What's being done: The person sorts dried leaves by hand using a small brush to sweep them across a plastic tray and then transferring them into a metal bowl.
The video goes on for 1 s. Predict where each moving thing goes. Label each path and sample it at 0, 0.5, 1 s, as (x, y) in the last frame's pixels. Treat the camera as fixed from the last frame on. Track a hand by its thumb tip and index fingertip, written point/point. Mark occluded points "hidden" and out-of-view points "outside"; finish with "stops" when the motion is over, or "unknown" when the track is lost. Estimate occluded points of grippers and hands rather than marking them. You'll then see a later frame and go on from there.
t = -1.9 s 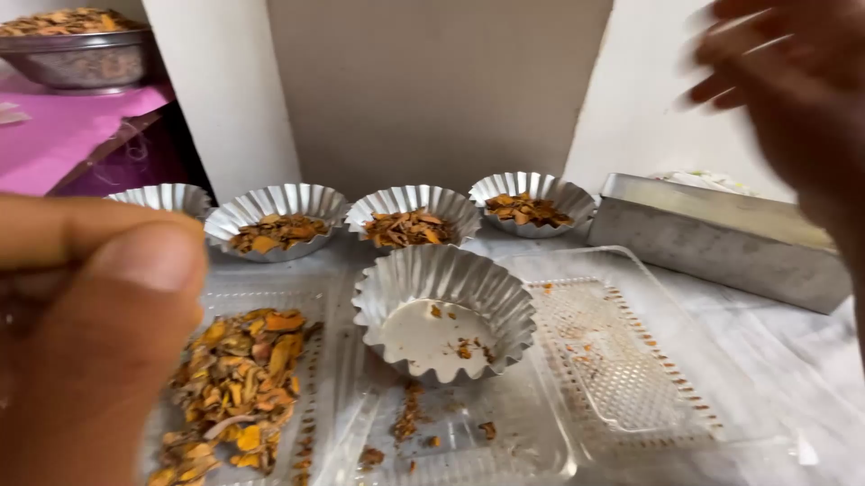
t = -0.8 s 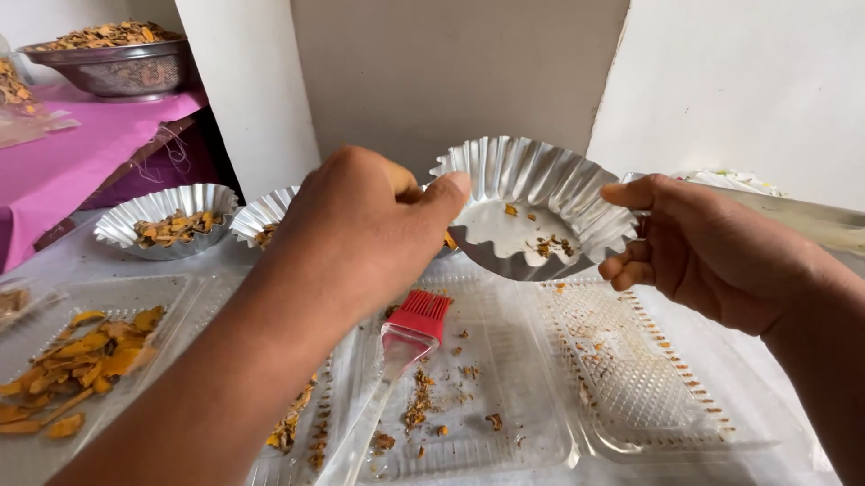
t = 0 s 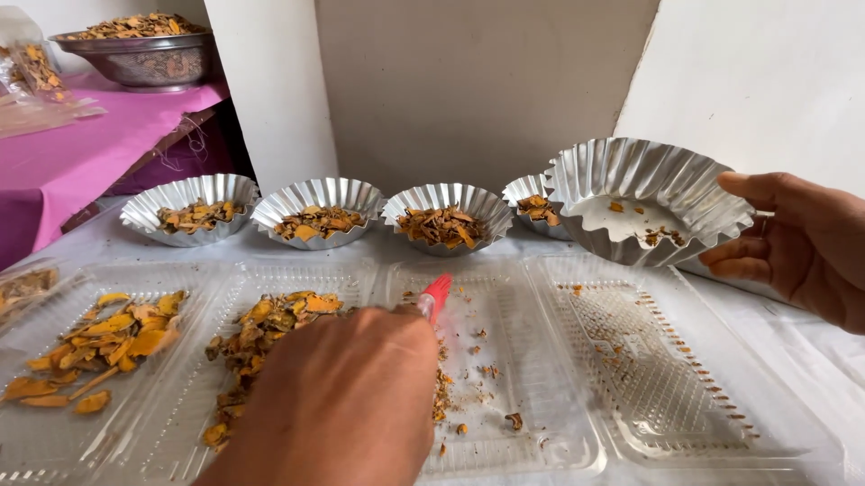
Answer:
fluted metal bowl: (646, 203) (720, 225) hidden
red silicone brush with clear handle: (424, 308) (389, 283) (361, 286)
left hand: (361, 380)/(393, 390) (378, 329)/(370, 283) (354, 345)/(346, 322)
right hand: (732, 188)/(715, 189) (809, 211)/(785, 216) unknown

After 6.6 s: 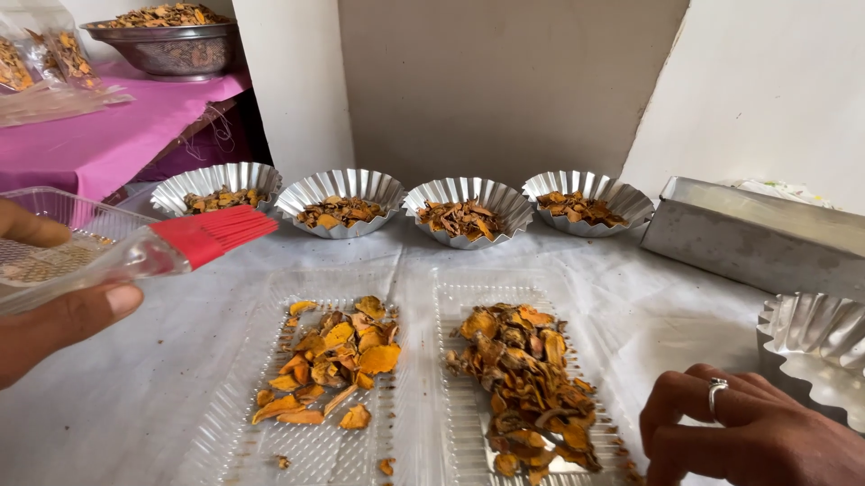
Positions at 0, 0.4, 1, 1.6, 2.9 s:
fluted metal bowl: (820, 354) (820, 354) (821, 346) (714, 316) (722, 321)
red silicone brush with clear handle: hidden (252, 275) (374, 299) (367, 316) (351, 229)
clear clamshell tray with dried slices: (422, 385) (479, 365) (466, 363) stops
right hand: outside outside (774, 383)/(773, 333) (686, 398)/(664, 323) (568, 188)/(561, 196)

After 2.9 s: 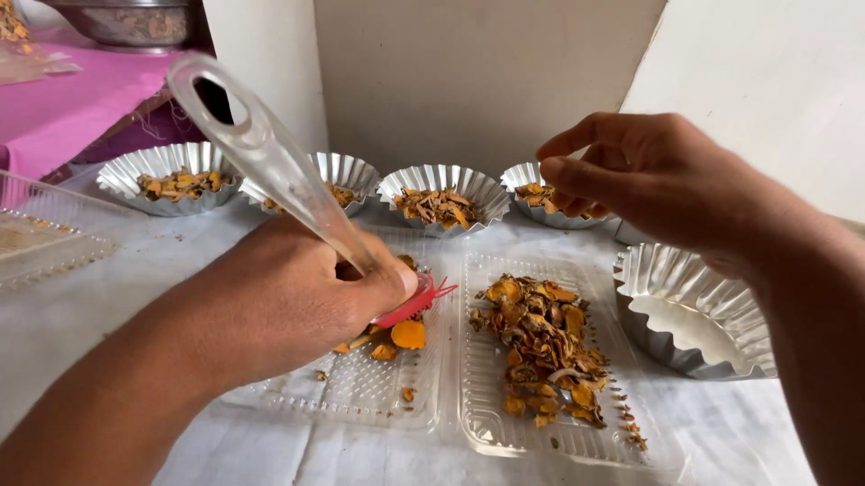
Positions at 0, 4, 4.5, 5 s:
red silicone brush with clear handle: (318, 209) (405, 183) (404, 192) (394, 194)
clear clamshell tray with dried slices: (450, 344) (450, 344) (450, 344) (463, 366)
left hand: (404, 272)/(350, 317) (463, 207)/(489, 217) (462, 214)/(481, 222) (449, 224)/(464, 228)

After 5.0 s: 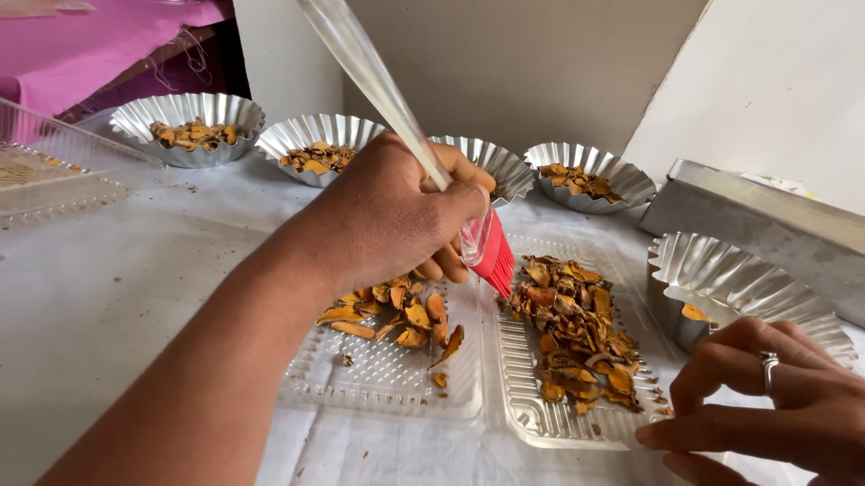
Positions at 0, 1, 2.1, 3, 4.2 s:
red silicone brush with clear handle: (426, 159) (436, 155) (440, 151) (452, 154) (452, 139)
left hand: (484, 194)/(495, 203) (480, 182)/(494, 209) (489, 179)/(504, 207) (501, 181)/(509, 222) (503, 174)/(516, 196)
right hand: (659, 452)/(639, 441) (571, 289)/(562, 252) (686, 258)/(688, 257) (580, 291)/(576, 292) (743, 273)/(732, 286)

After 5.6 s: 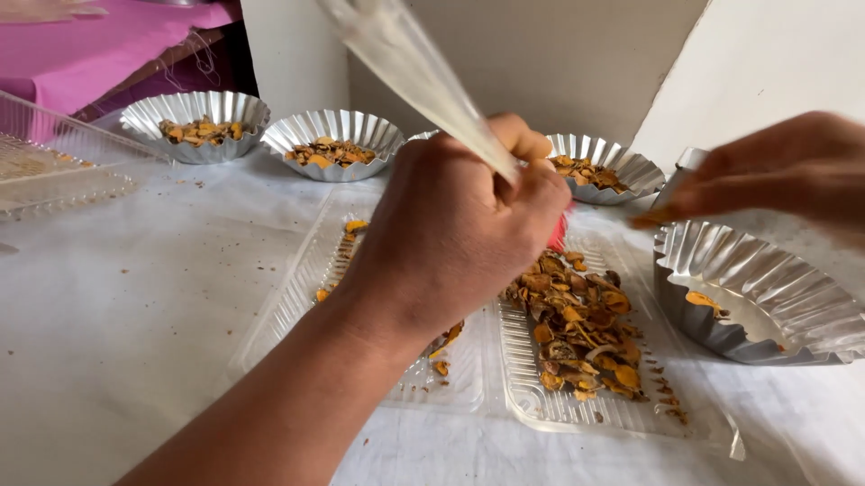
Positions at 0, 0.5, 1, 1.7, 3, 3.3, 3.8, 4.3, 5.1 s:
red silicone brush with clear handle: (473, 128) (457, 125) (444, 111) (492, 142) (494, 145) (506, 151) (463, 124) (461, 120) (480, 141)
left hand: (541, 179)/(543, 207) (514, 162)/(525, 176) (491, 139)/(499, 147) (555, 178)/(549, 200) (555, 182)/(544, 210) (552, 203)/(537, 224) (520, 156)/(510, 183) (510, 150)/(502, 177) (535, 186)/(514, 217)
right hand: (672, 206)/(675, 221) (694, 243)/(693, 237) (558, 278)/(547, 268) (624, 184)/(601, 192) (604, 183)/(583, 198) (635, 160)/(615, 170) (629, 237)/(630, 232) (571, 258)/(567, 273) (739, 257)/(741, 259)

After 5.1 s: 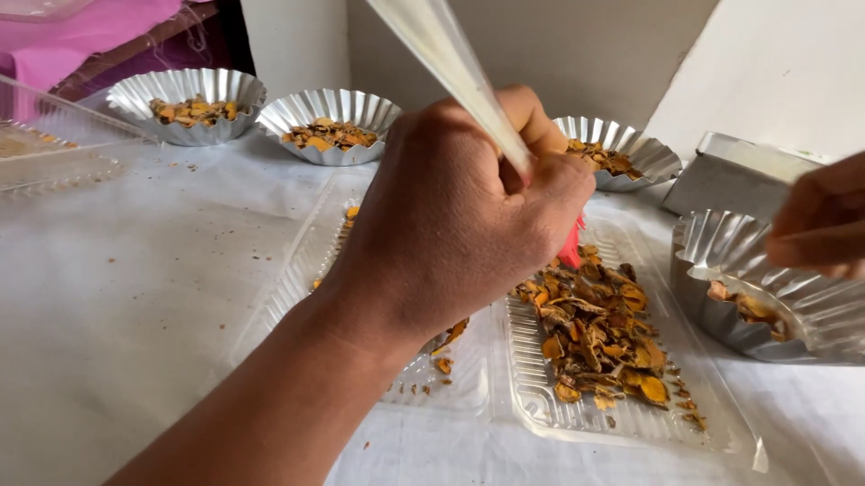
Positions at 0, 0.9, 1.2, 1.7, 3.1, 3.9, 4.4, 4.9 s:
red silicone brush with clear handle: (493, 121) (489, 111) (512, 122) (506, 125) (487, 109) (480, 102) (508, 121) (466, 108)
left hand: (553, 172)/(529, 206) (561, 147)/(556, 173) (596, 171)/(563, 201) (570, 171)/(549, 203) (553, 151)/(531, 189) (541, 120)/(537, 163) (569, 147)/(547, 185) (529, 139)/(521, 184)
right hand: (761, 251)/(762, 253) (602, 237)/(597, 251) (616, 181)/(617, 187) unknown

